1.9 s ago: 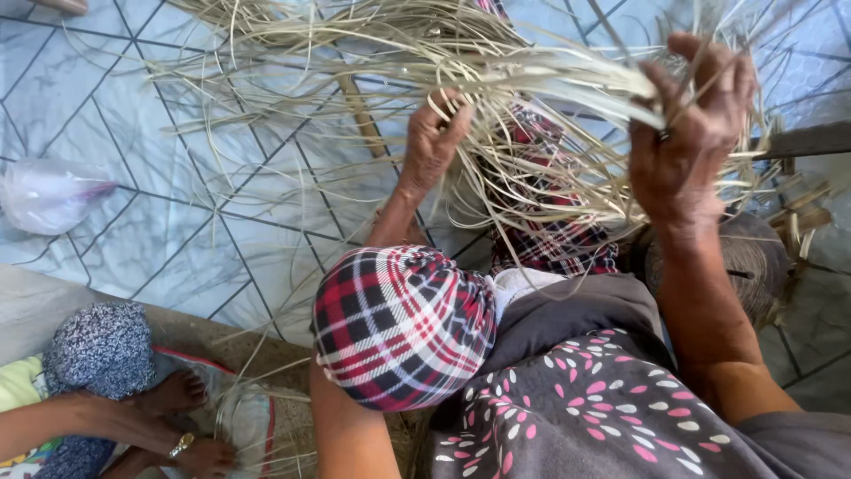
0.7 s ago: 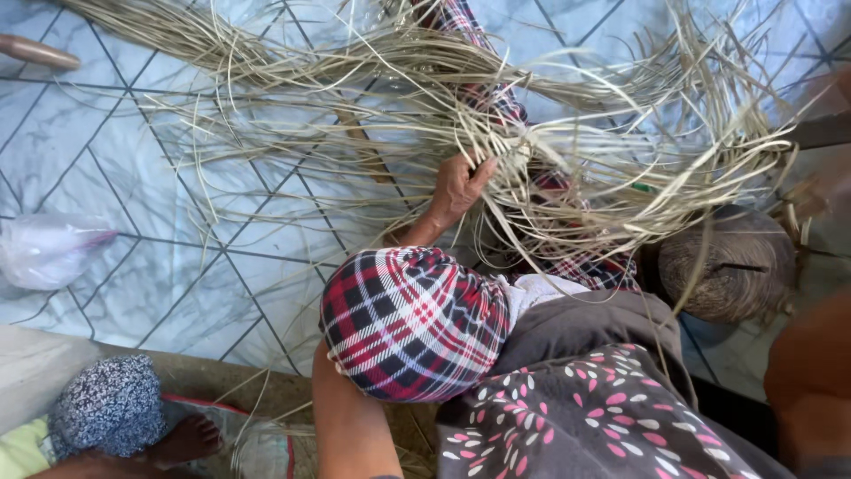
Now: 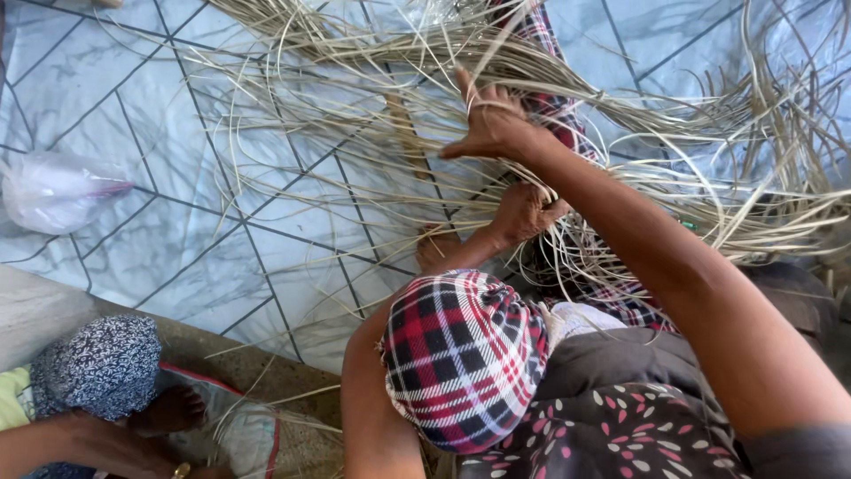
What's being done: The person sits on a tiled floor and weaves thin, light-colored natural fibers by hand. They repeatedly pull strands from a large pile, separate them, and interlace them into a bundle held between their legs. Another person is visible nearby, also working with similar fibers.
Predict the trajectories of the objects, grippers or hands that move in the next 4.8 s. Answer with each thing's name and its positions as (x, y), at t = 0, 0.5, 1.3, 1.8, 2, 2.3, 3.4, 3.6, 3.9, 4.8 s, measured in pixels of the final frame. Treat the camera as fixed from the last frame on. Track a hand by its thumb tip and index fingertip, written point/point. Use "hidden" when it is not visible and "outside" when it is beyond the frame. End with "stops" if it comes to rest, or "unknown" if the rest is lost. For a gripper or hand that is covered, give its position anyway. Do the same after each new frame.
partly woven bundle of pale fibers: (558, 193) (568, 184) (574, 164) (585, 154) (582, 157) (585, 148) (607, 201) (593, 204) (598, 211) (601, 216)
left hand: (564, 203)/(542, 211) (569, 205)/(550, 212) (555, 144)/(551, 157) (557, 159)/(550, 165) (563, 164)/(553, 168) (567, 165)/(552, 171) (581, 212)/(562, 203) (568, 211)/(557, 207) (576, 217)/(569, 208) (599, 232)/(595, 224)
right hand: (439, 157)/(460, 64) (464, 10)/(458, 4) (567, 241)/(614, 158) (581, 208)/(611, 155) (582, 209)/(605, 156) (580, 204)/(605, 152) (635, 289)/(651, 230) (664, 309)/(678, 234) (616, 211)/(611, 210) (605, 232)/(611, 234)

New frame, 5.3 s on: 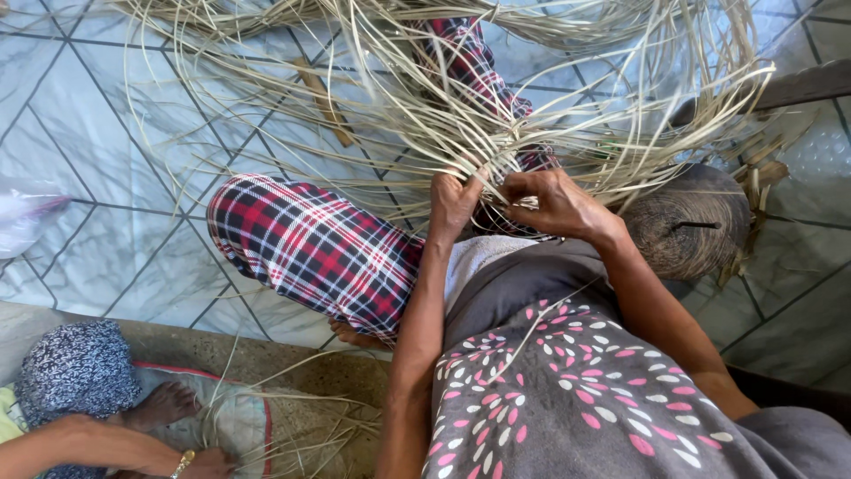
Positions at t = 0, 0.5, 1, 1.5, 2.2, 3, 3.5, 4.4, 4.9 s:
left hand: (483, 178)/(481, 169) (486, 161)/(483, 162) (486, 167)/(485, 169) (497, 170)/(488, 174) (489, 169)/(485, 170) (488, 177)/(484, 175) (503, 172)/(497, 174) (492, 174)/(486, 172) (495, 173)/(484, 176)
right hand: (503, 209)/(501, 204) (544, 218)/(564, 215) (500, 182)/(505, 179) (485, 163)/(491, 169) (484, 167)/(493, 164) (507, 180)/(513, 182) (488, 155)/(495, 159) (507, 188)/(524, 191) (530, 210)/(535, 195)

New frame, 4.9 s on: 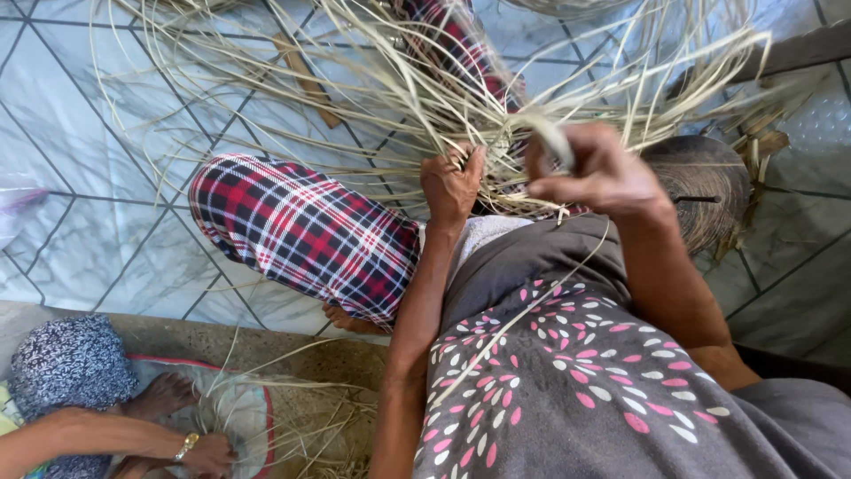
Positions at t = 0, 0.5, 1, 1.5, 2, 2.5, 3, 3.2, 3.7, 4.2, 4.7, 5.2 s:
left hand: (487, 157)/(475, 160) (473, 158)/(465, 161) (486, 157)/(472, 160) (482, 160)/(481, 161) (481, 154)/(481, 160) (487, 163)/(482, 174) (482, 156)/(467, 173) (488, 148)/(468, 165) (478, 150)/(463, 163) (490, 149)/(467, 157) (481, 147)/(477, 163) (477, 140)/(480, 131)
right hand: (523, 195)/(528, 179) (498, 168)/(511, 164) (498, 178)/(509, 179) (460, 133)/(466, 136) (475, 137)/(489, 139) (459, 138)/(480, 145) (491, 188)/(498, 181) (504, 195)/(503, 178) (506, 158)/(515, 165) (501, 172)/(521, 176) (479, 132)/(482, 126) (488, 127)/(512, 128)

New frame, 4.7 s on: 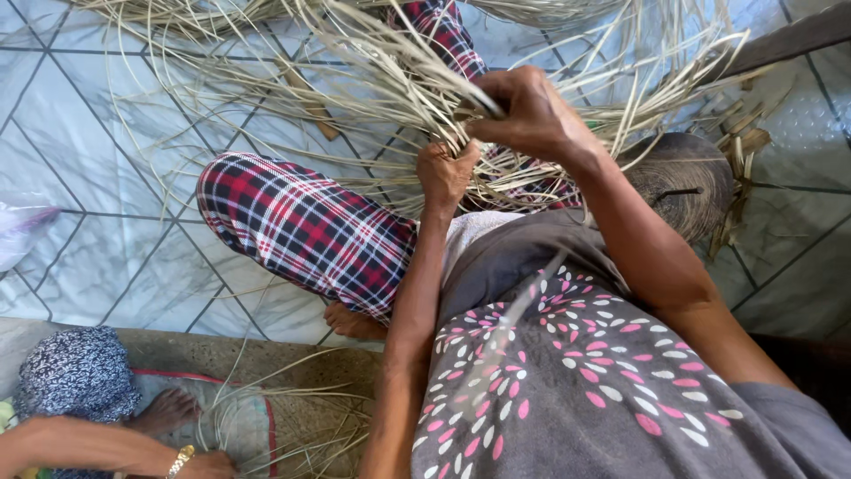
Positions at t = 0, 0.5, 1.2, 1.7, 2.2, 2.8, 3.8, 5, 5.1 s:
partly woven bundle of pale fibers: (479, 138) (481, 129) (480, 131) (478, 130) (480, 134) (480, 136) (469, 146) (434, 140) (438, 150)
left hand: (470, 144)/(467, 159) (466, 136)/(468, 128) (476, 129)/(462, 142) (474, 124)/(468, 129) (470, 129)/(465, 140) (474, 133)/(464, 122) (455, 66)/(457, 77) (402, 65)/(396, 56) (361, 47)/(351, 41)
right hand: (464, 123)/(467, 118) (475, 123)/(498, 123) (484, 127)/(507, 135) (495, 118)/(508, 132) (502, 138)/(506, 147) (620, 94)/outside (506, 171)/(504, 161) (451, 202)/(445, 95) (471, 211)/(457, 112)

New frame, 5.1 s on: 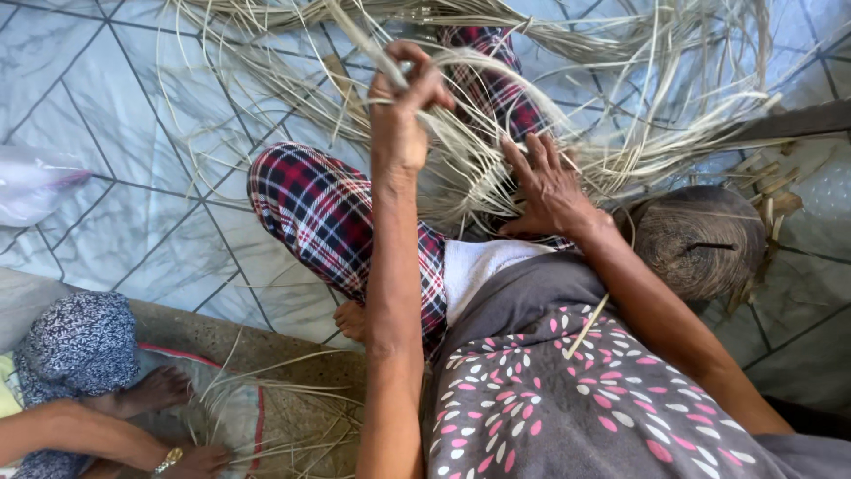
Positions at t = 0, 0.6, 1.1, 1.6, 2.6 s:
left hand: (436, 71)/(428, 64) (338, 23)/(338, 23) outside/(188, 13) (310, 131)/(300, 114) (306, 134)/(295, 121)
right hand: (502, 239)/(505, 141) (549, 184)/(544, 169) (542, 233)/(541, 152) outside unknown

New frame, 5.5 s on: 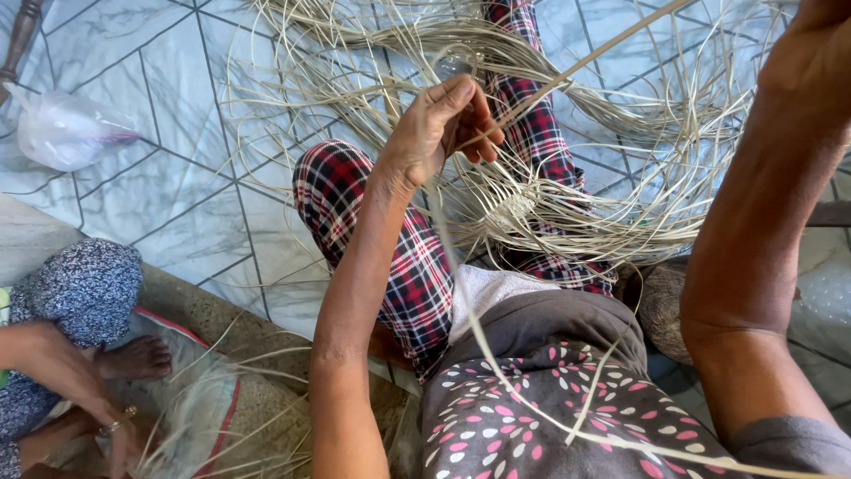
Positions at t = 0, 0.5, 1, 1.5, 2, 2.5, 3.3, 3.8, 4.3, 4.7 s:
single long pale fiber strand: (532, 98) (532, 96) (470, 90) (495, 204) (505, 212) (492, 211) (493, 206) hidden hidden hidden
left hand: (471, 87)/(481, 116) (414, 137)/(412, 151) (148, 155)/(159, 172) (478, 211)/(482, 198) (493, 217)/(495, 216) (481, 219)/(479, 216) (488, 212)/(486, 217) (487, 217)/(483, 224) (488, 213)/(488, 220) (501, 217)/(499, 218)

